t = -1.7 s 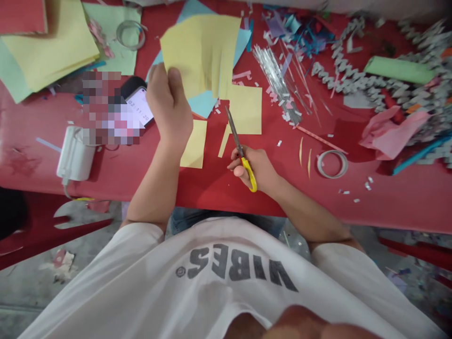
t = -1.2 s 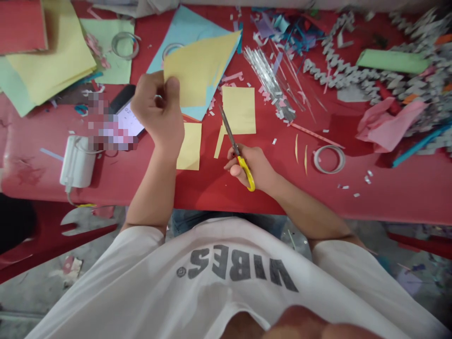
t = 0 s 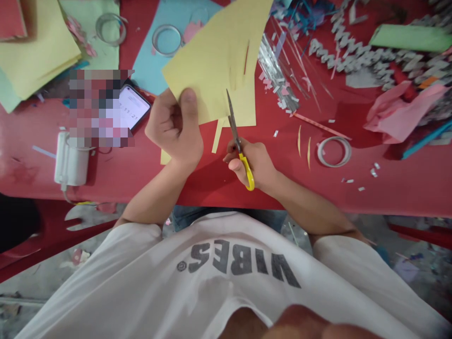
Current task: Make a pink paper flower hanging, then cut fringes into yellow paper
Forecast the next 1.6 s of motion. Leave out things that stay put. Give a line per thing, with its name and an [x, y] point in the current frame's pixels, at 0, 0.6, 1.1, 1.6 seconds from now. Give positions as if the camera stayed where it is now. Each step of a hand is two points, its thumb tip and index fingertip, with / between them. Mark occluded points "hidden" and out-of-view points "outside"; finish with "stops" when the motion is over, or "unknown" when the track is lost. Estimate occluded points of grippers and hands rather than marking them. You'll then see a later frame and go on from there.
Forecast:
left hand: [184, 93]/[184, 111] [191, 92]/[188, 109] [189, 92]/[189, 103] [193, 90]/[190, 106]
right hand: [227, 164]/[229, 156] [227, 157]/[232, 156] [227, 153]/[232, 155] [227, 152]/[231, 154]

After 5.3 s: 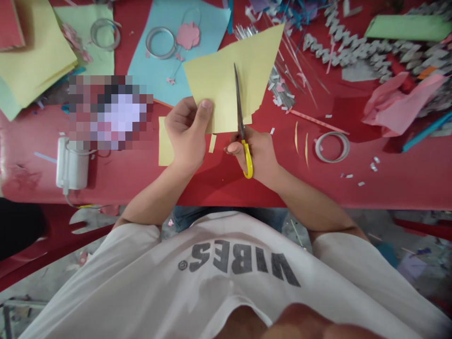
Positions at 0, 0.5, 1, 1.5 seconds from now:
yellow-handled scissors: [243, 139] [242, 140] [241, 140] [230, 149]
fringed yellow paper: [230, 83] [225, 84] [220, 87] [183, 49]
left hand: [206, 99]/[206, 113] [206, 98]/[202, 119] [199, 94]/[198, 116] [171, 78]/[177, 107]

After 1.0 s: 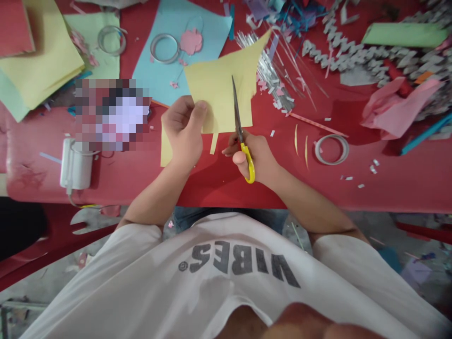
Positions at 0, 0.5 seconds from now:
yellow-handled scissors: [242, 141] [231, 151]
fringed yellow paper: [222, 90] [187, 55]
left hand: [202, 98]/[200, 118] [175, 82]/[180, 109]
right hand: [235, 158]/[231, 148] [221, 170]/[226, 155]

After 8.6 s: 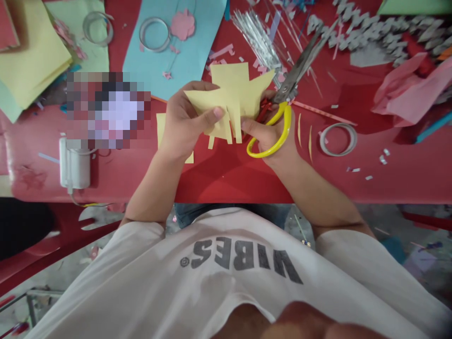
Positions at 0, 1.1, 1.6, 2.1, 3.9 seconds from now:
left hand: [220, 112]/[212, 93] [213, 107]/[202, 93] [216, 104]/[202, 93] [214, 103]/[200, 92] [220, 107]/[202, 98]

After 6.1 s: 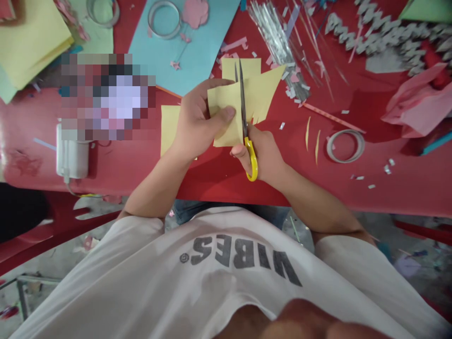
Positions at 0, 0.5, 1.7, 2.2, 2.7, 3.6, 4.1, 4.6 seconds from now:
yellow-handled scissors: [246, 137] [245, 140] [282, 92] [292, 88] [284, 83] [281, 73] [304, 59] hidden
fringed yellow paper: [249, 102] [242, 103] [242, 120] [230, 111] [241, 136] [231, 129] stops
plain yellow paper sheet: [242, 69] [242, 69] [242, 69] [242, 69] [242, 69] [247, 91] [253, 46] [241, 73]
small yellow paper offcut: [225, 113] [224, 118] hidden [205, 121] stops
left hand: [240, 111]/[229, 91] [234, 112]/[229, 99] [239, 124]/[235, 101] [232, 103]/[224, 107] [242, 123]/[241, 116] [239, 95]/[238, 45] [245, 27]/outside [213, 63]/[203, 73]
right hand: [227, 147]/[233, 139] [227, 147]/[232, 144] [261, 99]/[272, 101] [274, 93]/[290, 91] [276, 90]/[287, 83] [273, 86]/[282, 77] [294, 65]/[302, 59] unknown

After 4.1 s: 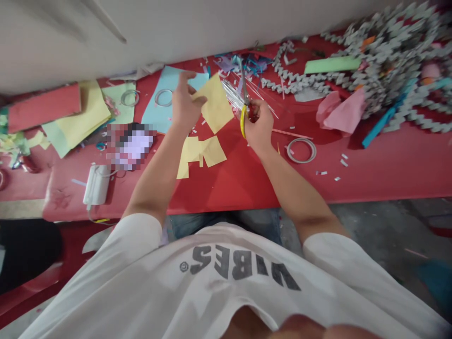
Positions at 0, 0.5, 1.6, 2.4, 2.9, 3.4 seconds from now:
yellow-handled scissors: [245, 105] hidden [232, 124] [244, 111] [225, 136] [225, 134]
plain yellow paper sheet: [214, 104] [204, 117] [176, 91] [178, 95] [170, 90] [175, 94]
left hand: [209, 96]/[198, 84] [191, 116]/[188, 121] [183, 113]/[186, 123] [191, 118]/[189, 127] [182, 115]/[181, 128] [182, 119]/[182, 127]

